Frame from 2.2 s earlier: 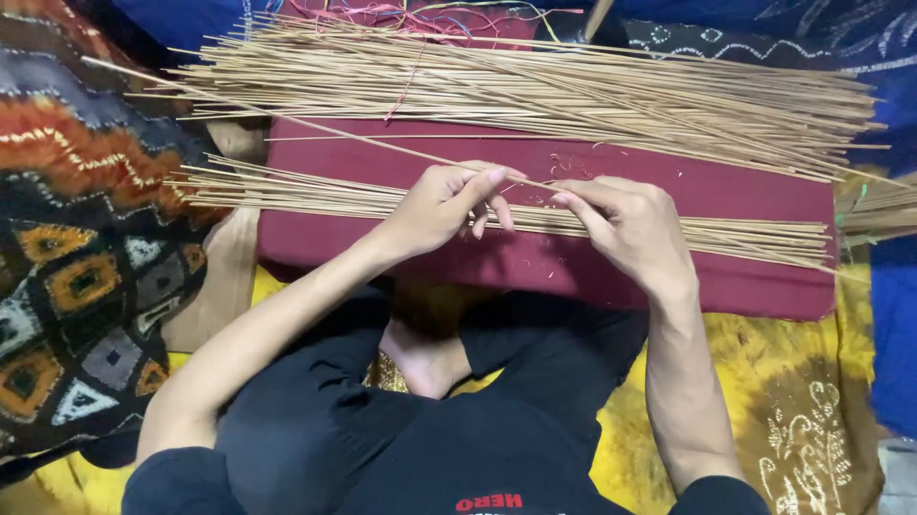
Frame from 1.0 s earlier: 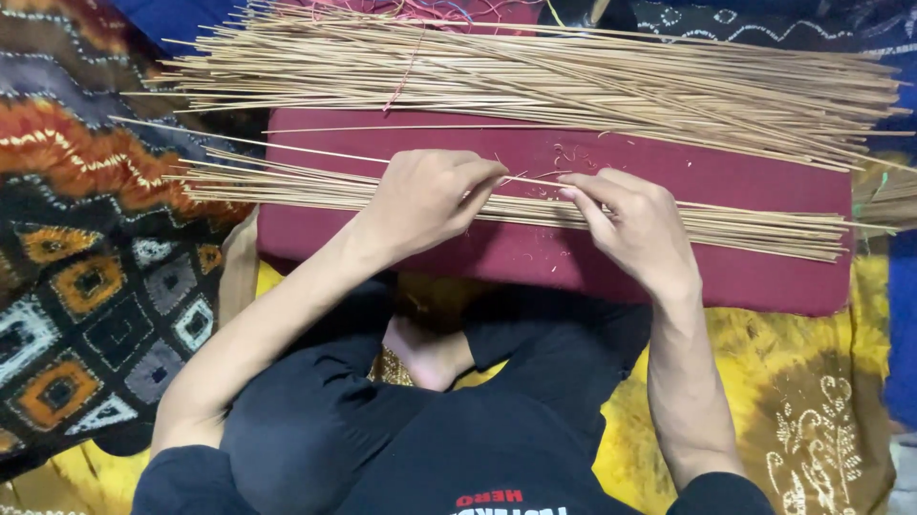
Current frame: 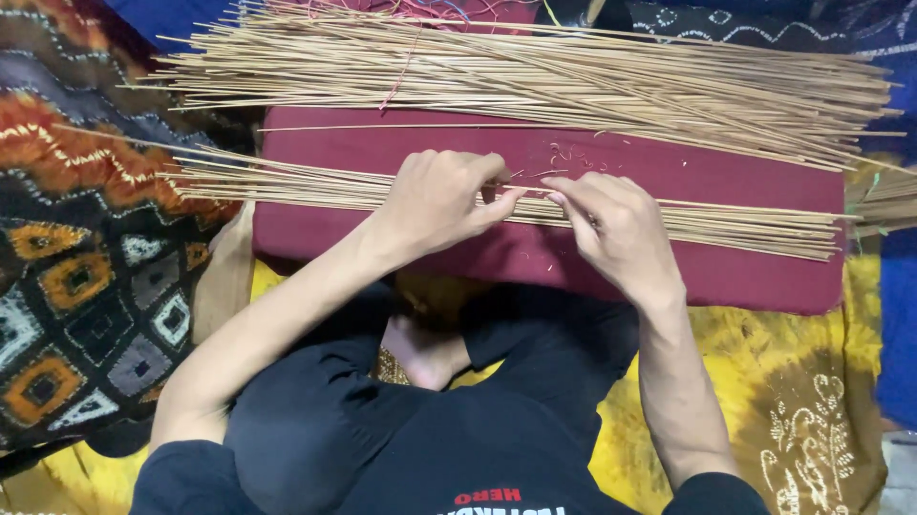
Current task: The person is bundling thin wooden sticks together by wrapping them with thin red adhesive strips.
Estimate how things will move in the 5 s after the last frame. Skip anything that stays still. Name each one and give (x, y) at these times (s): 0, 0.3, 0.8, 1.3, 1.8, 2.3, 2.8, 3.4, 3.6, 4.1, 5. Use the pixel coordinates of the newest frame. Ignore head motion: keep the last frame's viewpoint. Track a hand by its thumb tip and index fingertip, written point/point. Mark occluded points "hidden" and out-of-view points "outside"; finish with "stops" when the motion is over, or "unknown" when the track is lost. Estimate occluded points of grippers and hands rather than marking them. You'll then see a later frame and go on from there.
single thin wooden stick: (458, 183) (435, 178) (423, 178) (391, 182) (374, 179) (356, 177) (331, 177) (319, 173) (304, 168) (296, 196) (290, 174)
left hand: (510, 195)/(499, 184) (506, 189)/(490, 183) (521, 193)/(504, 185) (527, 199)/(510, 193) (520, 191)/(506, 187) (529, 194)/(518, 196) (531, 199)/(538, 194) (536, 197)/(537, 192) (540, 200)/(542, 196) (523, 207)/(535, 213) (525, 209)/(525, 209)
right hand: (552, 195)/(544, 188) (577, 192)/(566, 185) (558, 195)/(544, 186) (558, 198)/(543, 192) (596, 198)/(578, 187) (585, 200)/(572, 190) (577, 202)/(571, 194) (589, 200)/(582, 193) (584, 203)/(576, 195) (588, 200)/(583, 196) (578, 204)/(569, 202)

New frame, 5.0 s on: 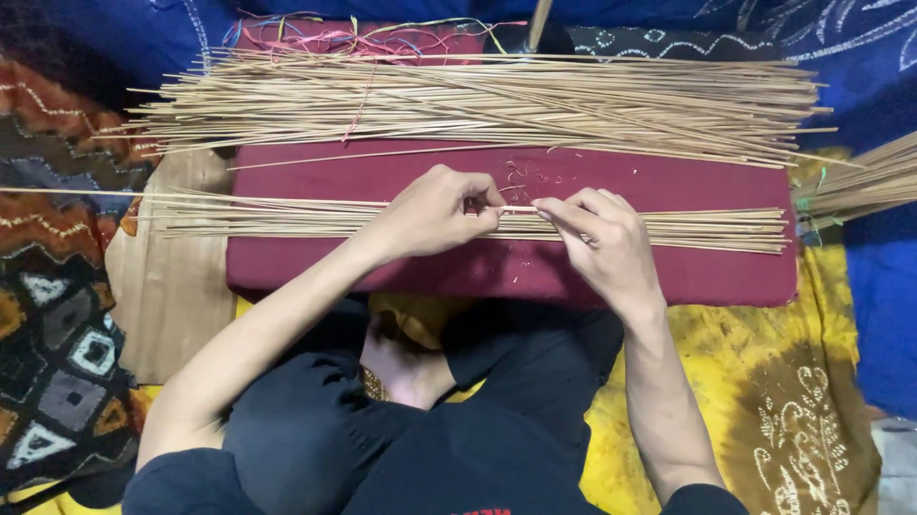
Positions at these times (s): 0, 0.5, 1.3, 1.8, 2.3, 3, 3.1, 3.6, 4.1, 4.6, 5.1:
single thin wooden stick: (264, 200) (260, 209) (255, 200) (258, 190) (260, 187) (261, 190) (261, 190) (263, 175) (261, 180) (263, 185) (262, 177)
left hand: (493, 220)/(494, 220) (489, 213)/(498, 218) (487, 208)/(498, 214) (491, 212)/(485, 210) (483, 208)/(480, 208) (485, 209)/(480, 210) (484, 210)/(481, 209) (482, 210)/(475, 205) (477, 203)/(486, 201) (475, 200)/(484, 205) (484, 205)/(470, 204)
right hand: (544, 212)/(535, 211) (553, 203)/(543, 201) (550, 196)/(538, 196) (539, 199)/(528, 193) (553, 201)/(544, 197) (556, 201)/(545, 201) (558, 201)/(547, 200) (551, 204)/(542, 204) (567, 200)/(557, 202) (561, 198)/(550, 200) (555, 202)/(543, 204)

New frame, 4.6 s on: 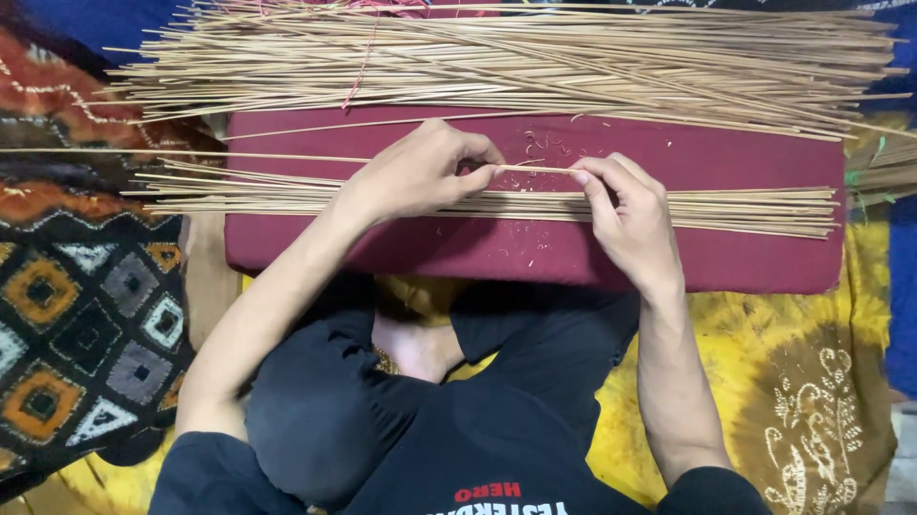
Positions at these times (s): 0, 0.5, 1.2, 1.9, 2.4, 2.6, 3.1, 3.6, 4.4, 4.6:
single thin wooden stick: (261, 156) (260, 148) (259, 167) (259, 169) (262, 169) (263, 169) (261, 171) (268, 183) (250, 177) (245, 179)
left hand: (485, 172)/(494, 178) (494, 178)/(480, 176) (502, 177)/(497, 190) (505, 183)/(496, 197) (505, 182)/(498, 195) (503, 181)/(496, 194) (510, 186)/(506, 199) (519, 184)/(513, 200) (508, 194)/(509, 208) (503, 188)/(498, 201)
right hand: (577, 171)/(564, 173) (570, 175)/(557, 177) (543, 182)/(533, 169) (533, 186)/(524, 174) (532, 186)/(525, 176) (536, 185)/(526, 174) (532, 187)/(520, 180) (538, 186)/(533, 181) (532, 198)/(524, 191) (547, 193)/(540, 185)

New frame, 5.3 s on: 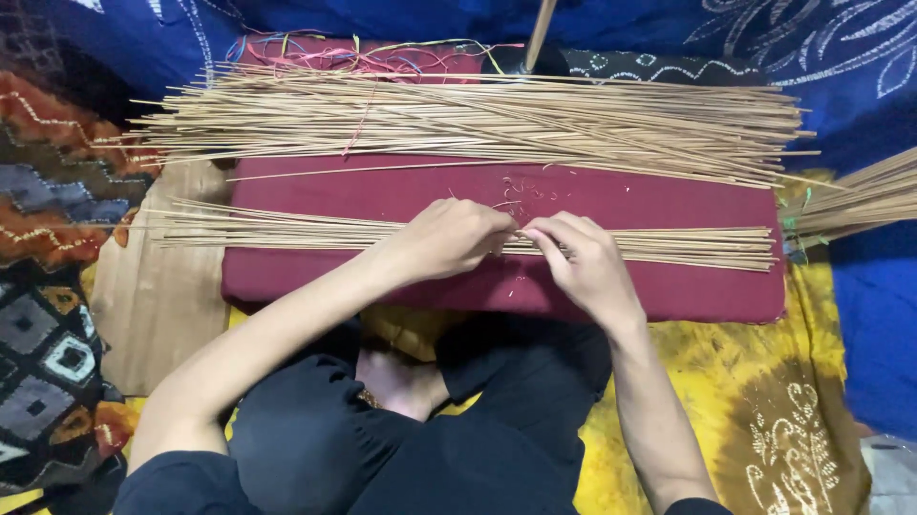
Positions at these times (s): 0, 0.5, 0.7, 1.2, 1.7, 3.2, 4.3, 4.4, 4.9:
single thin wooden stick: (229, 226) (208, 223) (210, 216) (212, 228) (211, 223) (226, 216) (231, 219) (235, 217) (266, 201)
right hand: (531, 236)/(523, 229) (570, 225)/(559, 234) (543, 231)/(537, 237) (581, 216)/(567, 234) (600, 205)/(584, 229) (542, 240)/(534, 235) (540, 246)/(532, 241) (539, 247)/(529, 242) (532, 241)/(523, 235)

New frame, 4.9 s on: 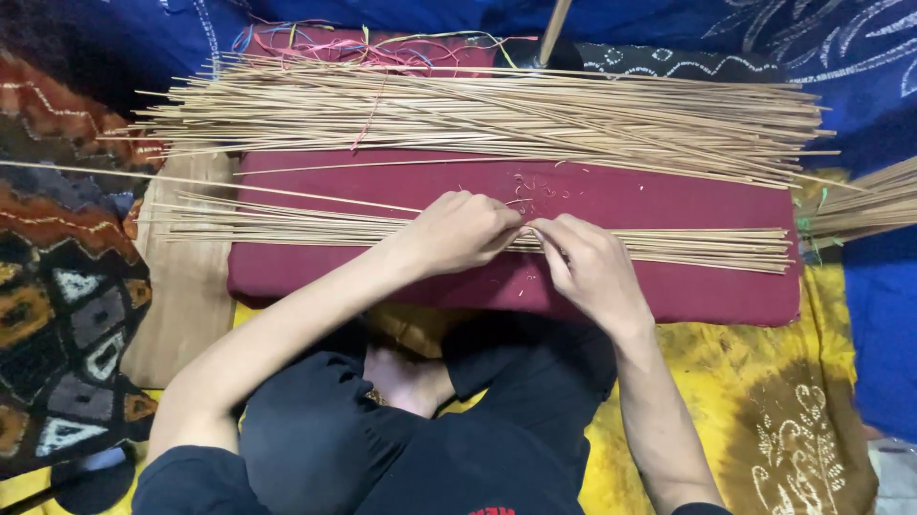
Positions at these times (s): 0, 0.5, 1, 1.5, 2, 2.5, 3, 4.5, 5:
single thin wooden stick: (272, 192) (307, 185) (337, 183) (374, 197) (440, 190) (496, 218) (533, 210) (473, 212) (461, 221)
left hand: (508, 232)/(504, 237) (501, 220)/(501, 226) (509, 211)/(511, 211) (501, 216)/(515, 215) (489, 200)/(495, 203) (500, 221)/(506, 220) (493, 209)/(495, 213) (494, 218)/(504, 215) (500, 230)/(511, 227)
right hand: (541, 236)/(531, 230) (558, 229)/(551, 225) (554, 226)/(549, 220) (552, 224)/(548, 219) (579, 215)/(573, 208) (538, 227)/(533, 221) (577, 223)/(569, 217) (563, 226)/(555, 217) (541, 235)/(532, 227)

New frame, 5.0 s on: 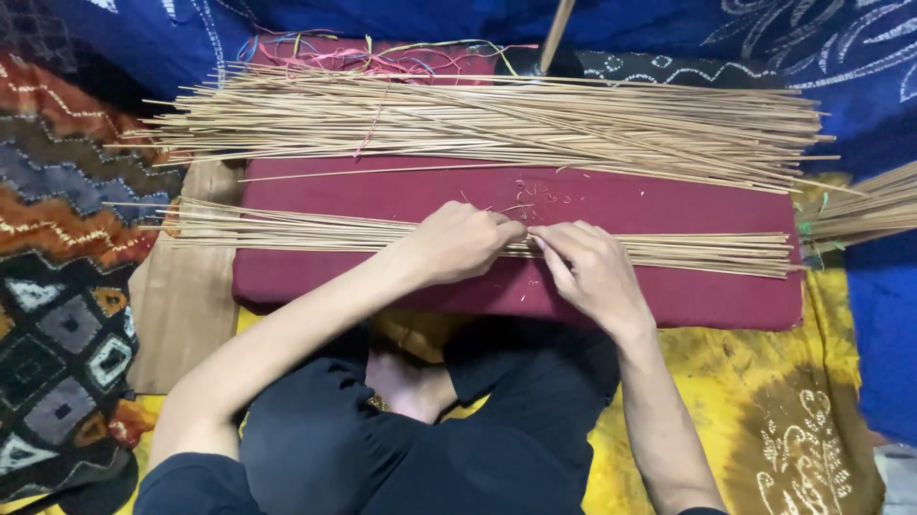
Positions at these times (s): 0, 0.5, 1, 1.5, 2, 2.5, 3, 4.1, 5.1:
single thin wooden stick: (461, 229) (480, 220) (535, 233) (599, 261) (649, 262) (689, 280) (717, 317) (694, 284) (673, 273)
left hand: (500, 237)/(510, 235) (492, 226)/(507, 220) (494, 234)/(498, 236) (493, 253)/(501, 251) (479, 224)/(489, 227) (484, 235)/(498, 229) (493, 250)/(504, 253) (490, 202)/(507, 204) (460, 153)/(481, 159)
right hand: (540, 243)/(531, 235) (564, 232)/(554, 222) (559, 244)/(546, 239) (543, 257)/(532, 249) (567, 240)/(558, 233) (565, 248)/(561, 242) (544, 257)/(532, 247) (574, 229)/(557, 220) (573, 226)/(560, 206)

